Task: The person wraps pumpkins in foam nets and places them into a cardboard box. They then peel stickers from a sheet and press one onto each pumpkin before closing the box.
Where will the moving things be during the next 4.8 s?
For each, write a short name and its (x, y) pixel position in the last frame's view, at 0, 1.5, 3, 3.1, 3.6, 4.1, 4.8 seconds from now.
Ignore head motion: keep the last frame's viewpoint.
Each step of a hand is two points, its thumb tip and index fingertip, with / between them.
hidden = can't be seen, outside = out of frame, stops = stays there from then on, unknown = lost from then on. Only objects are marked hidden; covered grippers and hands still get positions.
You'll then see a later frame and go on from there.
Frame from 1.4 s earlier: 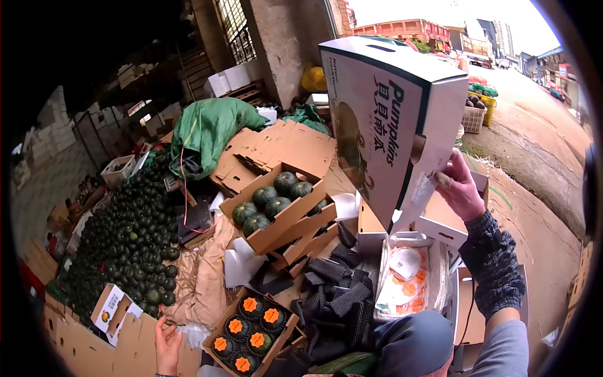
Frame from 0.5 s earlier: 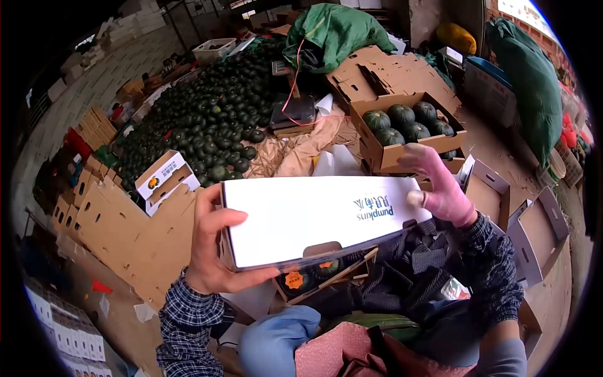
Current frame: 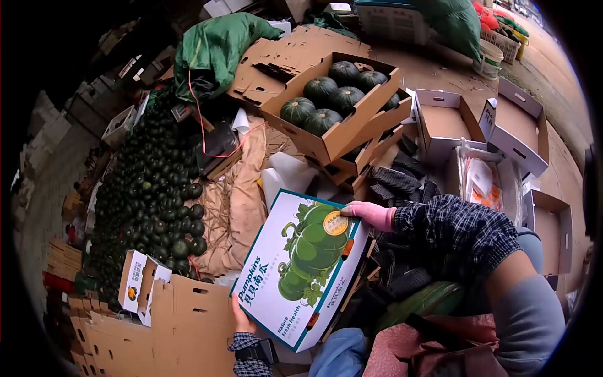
white printed pumpkin box lid: (300, 269) (324, 267) outside outside stops
left hand: (233, 289)/(248, 283) (267, 304)/(281, 298) outside outside outside/(307, 373) (333, 315)/(329, 313) (332, 314)/(328, 309)
right hand: (343, 207)/(339, 213) (350, 229)/(347, 232) (354, 250)/(334, 228) (363, 260)/(346, 245) (388, 309)/(387, 295) (351, 305)/(343, 291) (511, 173)/(502, 150)

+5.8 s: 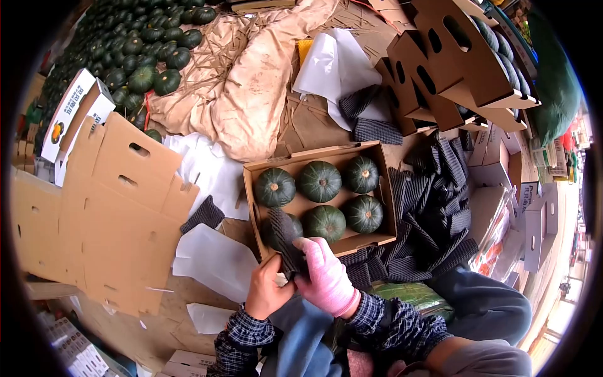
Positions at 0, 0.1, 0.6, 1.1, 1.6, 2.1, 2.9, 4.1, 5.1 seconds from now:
dark green pumpkin: (279, 231) (279, 231) (279, 231) (279, 231) (279, 231) (279, 231) (325, 231) (319, 231) hidden
dark green pumpkin: (274, 188) (274, 188) (274, 188) (274, 188) (274, 188) (274, 188) (274, 188) (274, 188) (316, 217)
black foam net: (287, 243) (291, 240) (302, 275) (308, 272) (301, 288) (291, 242) (329, 207) (326, 206) hidden
left hand: (290, 271)/(291, 255) (287, 270)/(288, 252) (291, 270)/(293, 265) (296, 267)/(291, 268) (272, 272)/(283, 264) (277, 218)/(272, 215) (302, 204)/(302, 206) (312, 256)/(320, 204) (318, 238)/(329, 199)
right hand: (300, 272)/(299, 238) (305, 269)/(298, 237) (308, 279)/(299, 270) (308, 264)/(296, 245) (330, 295)/(306, 291) (297, 233)/(294, 227) (343, 200)/(343, 200) (337, 242)/(337, 207) (362, 283)/(366, 275)

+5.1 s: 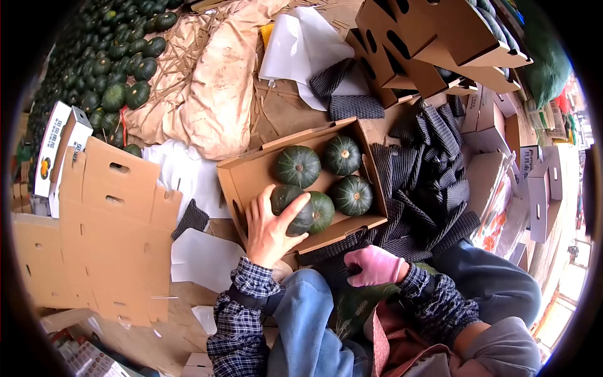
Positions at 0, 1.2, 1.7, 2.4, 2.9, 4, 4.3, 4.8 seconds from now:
dark green pumpkin: (292, 209) (300, 227) (300, 227) (300, 227) (300, 227) (316, 211) (313, 210) (256, 181)
black foam net: (352, 268) (319, 291) (321, 271) (316, 307) (308, 239) (312, 191) (308, 188) (256, 159)
left hand: (299, 230)/(301, 189) (278, 295)/(288, 283) (311, 279)/(311, 265) (294, 278)/(313, 278) (289, 227)/(281, 220) (312, 234)/(304, 195) (307, 237)/(300, 186) (243, 205)/(259, 161)
right hand: (352, 272)/(356, 263) (352, 276)/(342, 273) (321, 271)/(309, 257) (355, 304)/(325, 312) (320, 225)/(322, 212) (333, 217)/(322, 189) (337, 216)/(325, 184) (283, 197)/(285, 167)

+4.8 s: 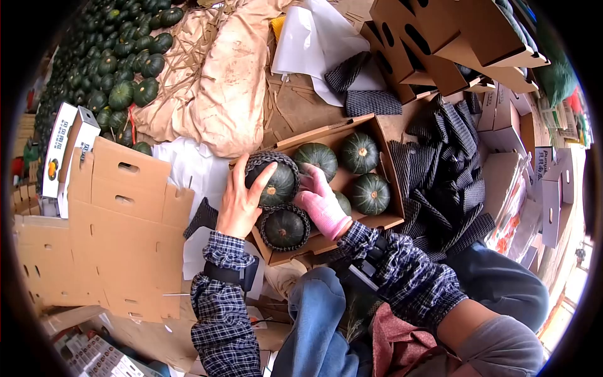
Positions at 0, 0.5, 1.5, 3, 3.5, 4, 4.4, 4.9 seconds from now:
dark green pumpkin: (316, 161) (316, 161) (316, 161) (316, 161) (316, 161) (335, 216) (338, 219) (331, 219)
black foam net: (270, 157) (282, 166) (266, 160) stops
black foam net: hidden hidden (340, 228) (301, 309) (267, 238) (318, 198) (330, 197) (333, 193)
left hand: (257, 206)/(274, 162) (262, 192)/(272, 159) (356, 267)/(336, 247) (297, 313)/(311, 295) (249, 228)/(247, 229) (296, 198)/(296, 204) (303, 193)/(293, 192) (318, 239)/(318, 199)
right hand: (299, 197)/(301, 166) (309, 199)/(302, 186) (347, 235)/(354, 240) (334, 291)/(324, 281) (301, 220)/(299, 223) (348, 182)/(346, 186) (358, 185)/(369, 185) (355, 223)/(342, 191)

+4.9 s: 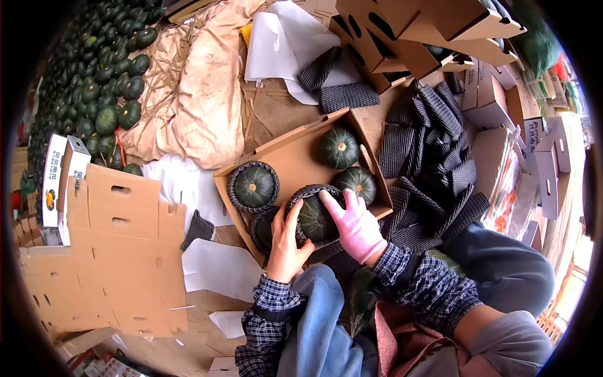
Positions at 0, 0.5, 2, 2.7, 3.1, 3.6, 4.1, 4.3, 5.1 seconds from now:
dark green pumpkin: (316, 218) (317, 213) (298, 165) stops
lighter green pumpkin: hidden hidden (320, 208) (263, 174) (263, 174) (263, 174) (263, 174) (263, 174) (298, 177)
black foam net: (312, 191) (311, 186) (299, 148) stops
black foam net: (350, 97) (350, 97) (352, 95) (348, 180) (333, 247) (328, 241) (315, 252) (283, 206) (292, 153)
left hand: (305, 238)/(298, 199) (310, 239)/(299, 191) (334, 216)/(319, 188) (326, 211)/(311, 187) (281, 251)/(290, 231) (298, 254)/(287, 246) (264, 240)/(284, 237) (250, 199)/(250, 200) (261, 153)/(261, 160)
right hand: (340, 219)/(323, 188) (349, 212)/(332, 182) (313, 102)/(318, 101) (339, 195)/(342, 171) (335, 248)/(322, 239) (301, 238)/(298, 234) (326, 252)/(302, 264) (294, 194)/(287, 197) (306, 137)/(313, 137)

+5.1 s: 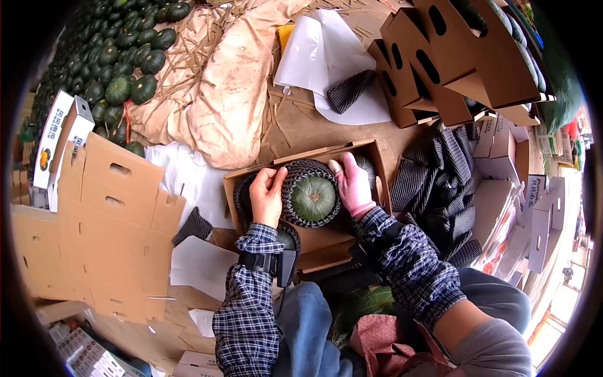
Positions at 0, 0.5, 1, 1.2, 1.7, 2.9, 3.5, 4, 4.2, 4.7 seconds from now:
lighter green pumpkin: (313, 198) (309, 200) (309, 195) (320, 210) (326, 236) hidden hidden hidden hidden hidden
dark green pumpkin: (364, 214) (364, 214) (364, 214) (364, 214) (364, 214) (338, 231) (375, 250) stops
black foam net: (308, 171) (309, 173) (308, 166) (312, 239) (321, 259) hidden hidden hidden hidden hidden
black foam net: hidden hidden hidden hidden hidden (415, 223) (348, 243) (319, 243) (327, 256) (321, 254)
left hand: (280, 167)/(278, 174) (309, 222)/(307, 179) (302, 223)/(295, 166) (306, 239)/(313, 180) (309, 254)/(328, 207) (343, 254)/(354, 213) (339, 272)/(324, 268) (289, 255)/(285, 235) (306, 264)/(301, 241) (313, 258)/(313, 241)
right hand: (329, 161)/(335, 162) (333, 208)/(328, 179) (334, 203)/(328, 165) (344, 217)/(342, 179) (343, 249)/(346, 222) (409, 235)/(417, 223) (352, 273)/(363, 248) (350, 257)/(338, 247) (349, 283)/(336, 278) (326, 247)/(323, 224)

